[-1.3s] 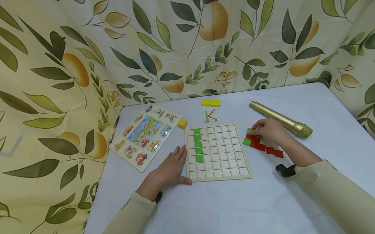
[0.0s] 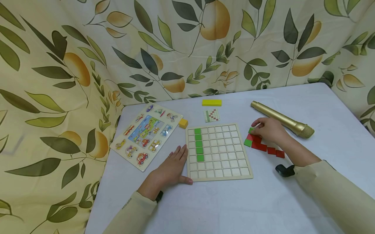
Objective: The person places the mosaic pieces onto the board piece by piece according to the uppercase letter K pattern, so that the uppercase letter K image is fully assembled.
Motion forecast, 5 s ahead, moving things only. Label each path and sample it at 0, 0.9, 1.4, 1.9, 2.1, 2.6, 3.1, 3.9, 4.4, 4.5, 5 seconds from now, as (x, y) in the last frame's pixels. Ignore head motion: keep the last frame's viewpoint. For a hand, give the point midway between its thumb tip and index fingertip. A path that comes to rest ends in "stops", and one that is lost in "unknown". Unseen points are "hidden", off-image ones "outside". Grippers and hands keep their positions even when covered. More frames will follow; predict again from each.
green square mosaic tile: (251, 131) (242, 136) (230, 141) (215, 153) (209, 157) (202, 164) stops
right hand: (258, 130) (248, 134) (237, 140) (223, 150) (217, 155) (210, 162) (208, 164) (218, 154) (240, 143) (245, 142) (253, 141)

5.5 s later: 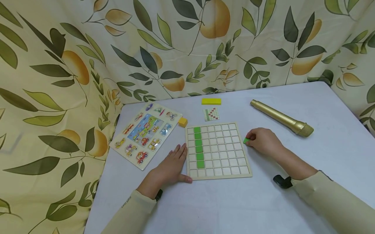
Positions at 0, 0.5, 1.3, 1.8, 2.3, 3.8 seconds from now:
green square mosaic tile: (246, 140) (247, 141) (233, 144) (220, 151) (209, 161) (201, 172)
right hand: (252, 142) (252, 141) (241, 142) (227, 149) (217, 159) (209, 171)

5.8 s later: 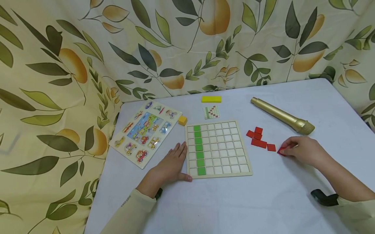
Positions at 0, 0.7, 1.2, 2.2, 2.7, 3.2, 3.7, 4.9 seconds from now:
red square mosaic tile: (282, 150) (265, 137) (243, 134) (212, 144) (206, 147) stops
right hand: (287, 150) (270, 135) (251, 133) (220, 142) (214, 146) (214, 146) (216, 145) (255, 132)

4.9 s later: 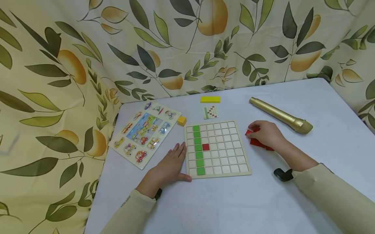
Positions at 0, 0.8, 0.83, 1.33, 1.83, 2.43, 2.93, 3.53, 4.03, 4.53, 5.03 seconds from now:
red square mosaic tile: (248, 133) (248, 132) (248, 132) (240, 131) (228, 131) (215, 137) (212, 139) stops
right hand: (254, 131) (252, 133) (252, 133) (246, 130) (235, 130) (222, 135) (219, 137) (219, 138) (226, 133) (251, 128) (263, 129)

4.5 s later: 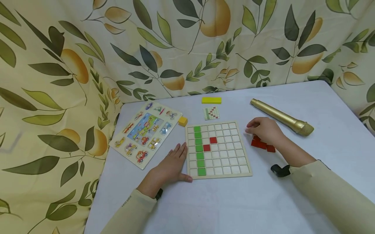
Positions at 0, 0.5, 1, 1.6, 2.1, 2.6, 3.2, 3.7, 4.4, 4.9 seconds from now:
red square mosaic tile: (258, 131) (258, 130) (257, 131) (250, 128) (236, 127) (223, 131) (219, 132) stops
right hand: (252, 129) (264, 131) (264, 131) (257, 127) (243, 126) (230, 129) (227, 132) (227, 133) (253, 131) (262, 137)

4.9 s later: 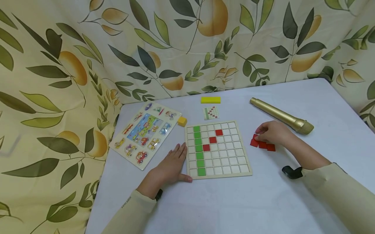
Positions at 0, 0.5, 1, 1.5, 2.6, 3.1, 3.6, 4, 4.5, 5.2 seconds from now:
red square mosaic tile: (256, 136) (256, 136) (252, 130) (238, 124) (225, 125) stops
right hand: (262, 136) (262, 136) (259, 128) (245, 123) (232, 124) (232, 124) (257, 127) (273, 139) (276, 147) (273, 147)

